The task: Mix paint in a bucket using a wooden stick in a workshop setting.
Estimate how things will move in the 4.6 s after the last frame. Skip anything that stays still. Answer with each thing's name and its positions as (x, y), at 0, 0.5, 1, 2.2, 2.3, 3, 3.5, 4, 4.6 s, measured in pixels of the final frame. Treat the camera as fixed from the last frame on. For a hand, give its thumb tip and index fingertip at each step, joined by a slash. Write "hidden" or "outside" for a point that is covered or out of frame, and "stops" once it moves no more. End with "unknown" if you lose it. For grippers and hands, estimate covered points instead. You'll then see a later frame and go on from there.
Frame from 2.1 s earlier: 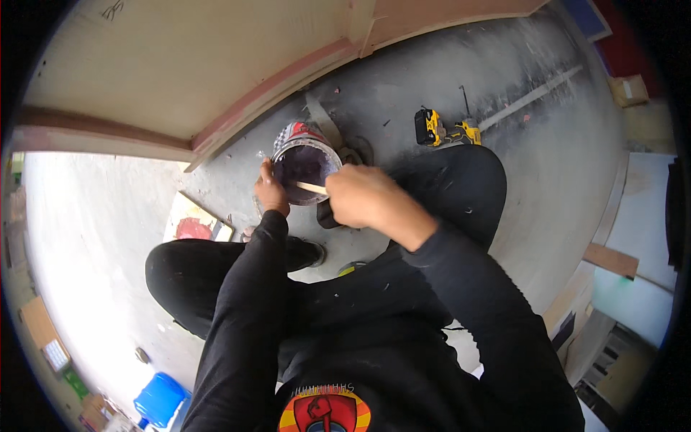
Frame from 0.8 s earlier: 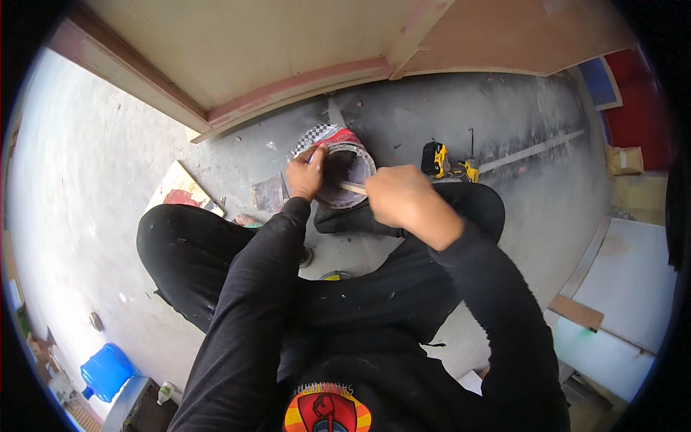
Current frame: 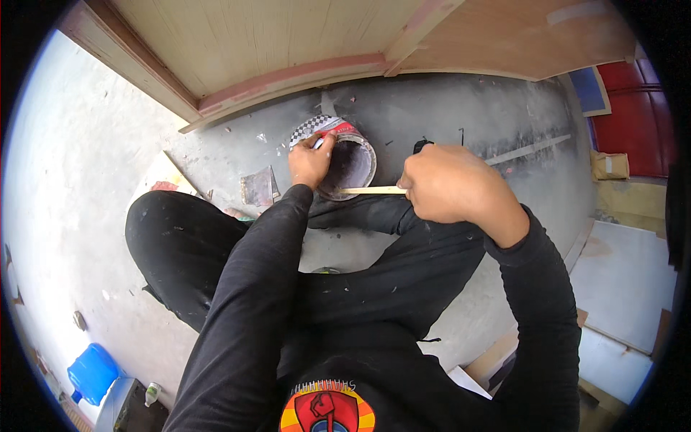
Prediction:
wooden stirring stick: (378, 190) (361, 180) (355, 173) (367, 182) (374, 191) (355, 178) (364, 182) stops
left hand: (333, 133)/(320, 136) (344, 141)/(328, 137) (351, 139)/(333, 133) (316, 161)/(319, 126) (318, 161)/(324, 126) (323, 152)/(325, 124) (331, 157)/(336, 125) (333, 153)/(333, 126) (340, 145)/(341, 129)
right hand: (429, 187)/(420, 189) (392, 193)/(391, 190) (373, 189)/(372, 187) (397, 196)/(395, 193) (406, 203)/(403, 200) (384, 194)/(381, 193) (392, 189)/(396, 190) (404, 192)/(405, 190) (401, 195)/(408, 197)

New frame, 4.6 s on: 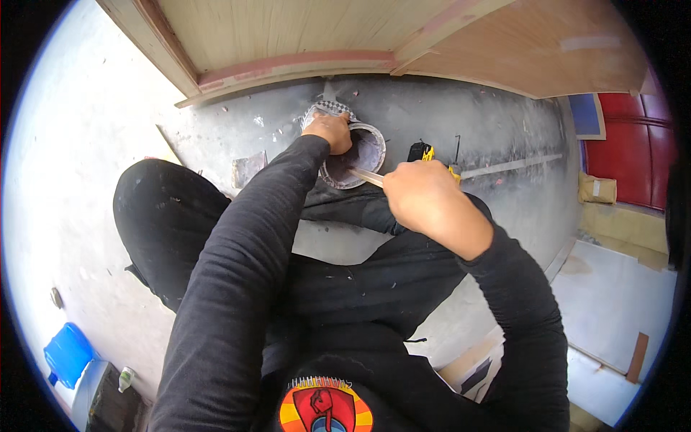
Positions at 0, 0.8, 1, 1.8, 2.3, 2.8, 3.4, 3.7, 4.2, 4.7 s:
metal paint can: (351, 148) (356, 149) (356, 150) (346, 134) (345, 146) stops
wooden stirring stick: (370, 177) (368, 164) (367, 162) (362, 158) (384, 186) (363, 170) (373, 183) (354, 164) (372, 164) (379, 177)
left hand: (340, 138)/(342, 121) (347, 136)/(348, 118) (349, 135)/(349, 120) (329, 143)/(314, 111) (327, 151)/(331, 116) (328, 156)/(336, 117) (317, 165)/(329, 124) (322, 166)/(334, 122) (321, 165)/(340, 126) (320, 160)/(340, 124)
right hand: (402, 193)/(408, 196) (370, 171)/(374, 172) (395, 175)/(399, 178) (389, 179)/(388, 174) (415, 205)/(415, 206) (382, 183)/(381, 186) (408, 193)/(405, 192) (373, 180)/(371, 179) (393, 174)/(394, 175) (408, 198)/(409, 198)

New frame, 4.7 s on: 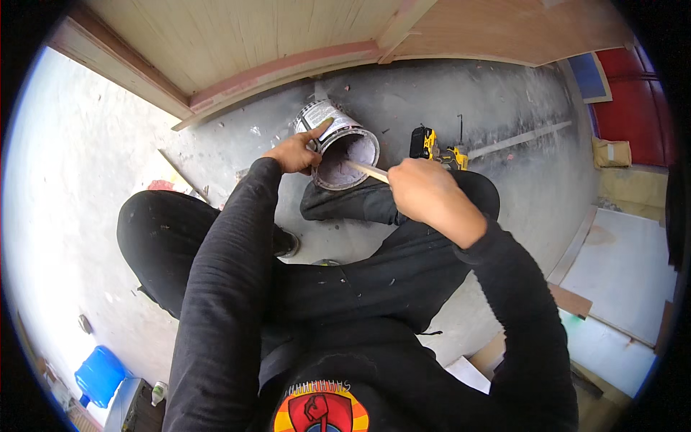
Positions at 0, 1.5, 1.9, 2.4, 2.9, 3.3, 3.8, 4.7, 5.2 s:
metal paint can: (338, 146) (341, 144) (344, 144) (345, 144) (345, 144) (340, 143) (341, 142) (354, 114) (335, 118)
wooden stirring stick: (371, 171) (361, 168) (360, 166) (370, 167) (360, 174) (365, 182) (354, 166) (396, 143) (365, 157)
left hand: (314, 162)/(329, 123) (320, 158)/(340, 124) (327, 155)/(345, 123) (332, 156)/(348, 123) (333, 154)/(350, 124) (329, 152)/(347, 119) (325, 151)/(345, 119) (349, 115)/(337, 93) (312, 119)/(308, 93)
right hand: (403, 188)/(405, 188) (387, 182)/(388, 182) (383, 179)/(383, 176) (391, 177)/(394, 176) (381, 189)/(386, 191) (396, 198)/(400, 197) (378, 176)/(379, 175) (436, 168)/(438, 168) (410, 185)/(409, 178)

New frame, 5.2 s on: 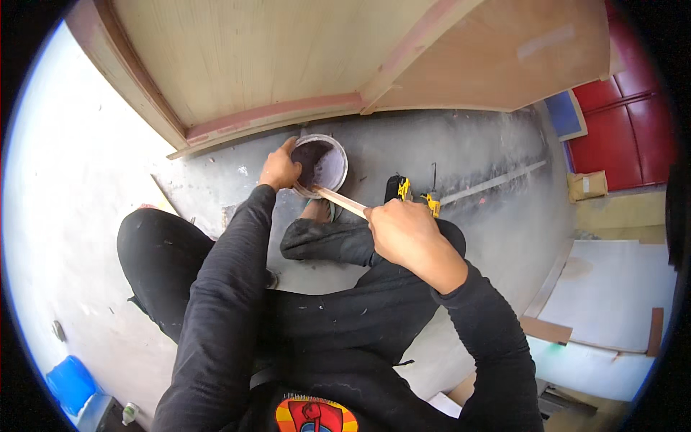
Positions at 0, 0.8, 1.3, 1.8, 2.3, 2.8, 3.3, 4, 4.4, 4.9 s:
metal paint can: (316, 164) (306, 183) (306, 188) (305, 190) (298, 194) (303, 193) (298, 192) (302, 190) (287, 213) (307, 188)
wooden stirring stick: (342, 201) (324, 193) (311, 195) (316, 206) (304, 200) (312, 195) hidden hidden hidden (314, 208)
left hand: (296, 164)/(294, 139) (288, 185)/(284, 153) (291, 197)/(296, 166) (286, 194)/(287, 164) (284, 198)/(288, 167) (286, 194)/(292, 164) (288, 196)/(296, 165) (280, 200)/(287, 168) (278, 204)/(277, 172) (284, 191)/(281, 160)
right hand: (381, 227)/(381, 221) (348, 201)/(353, 202) (331, 207)/(336, 208) (346, 209)/(348, 209) (325, 196)/(326, 194) (334, 196)/(334, 193) (325, 214)/(329, 211) (318, 225)/(321, 225) (303, 200)/(295, 189) (327, 232)/(328, 234)

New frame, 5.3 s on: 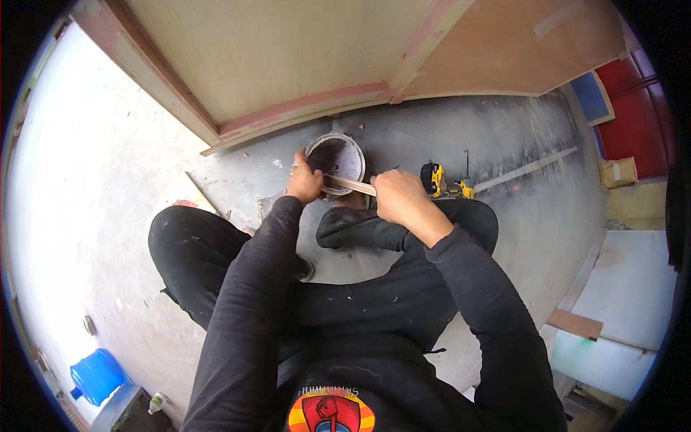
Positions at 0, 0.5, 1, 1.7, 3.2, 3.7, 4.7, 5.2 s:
metal paint can: (334, 164) (332, 161) (324, 164) (329, 162) (353, 162) (337, 166) stops
wooden stirring stick: (354, 185) (350, 167) (335, 162) (331, 158) (347, 174) (323, 152) (337, 192) (320, 172)
left hand: (316, 171)/(302, 148) (318, 177)/(300, 160) (312, 180)/(292, 163) (322, 183)/(296, 174) (322, 174)/(315, 178) (323, 167)/(311, 169) (319, 179)/(312, 175) (319, 182)/(310, 175)
right hand: (386, 196)/(384, 195) (383, 187)/(383, 186) (357, 183)/(358, 179) (349, 181)/(351, 178) (354, 199)/(359, 189) (312, 152)/(320, 147) (328, 196)/(336, 194) (324, 217)/(328, 211)

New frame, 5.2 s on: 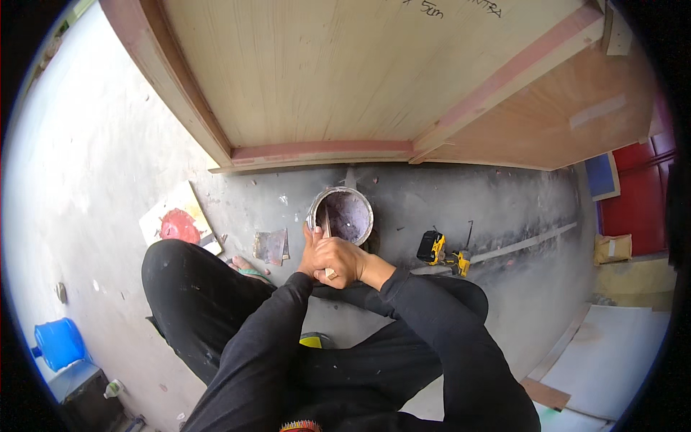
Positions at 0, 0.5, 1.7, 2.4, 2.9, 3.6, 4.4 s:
wooden stirring stick: (327, 229) (337, 229) (344, 227) (343, 228) (334, 212) (341, 222) (341, 213)
right hand: (321, 275)/(327, 270) (325, 271)/(329, 268) (329, 226)/(337, 229) (355, 194)/(358, 207) (326, 204)/(333, 212) (354, 204)/(363, 219) (347, 209)/(347, 220)

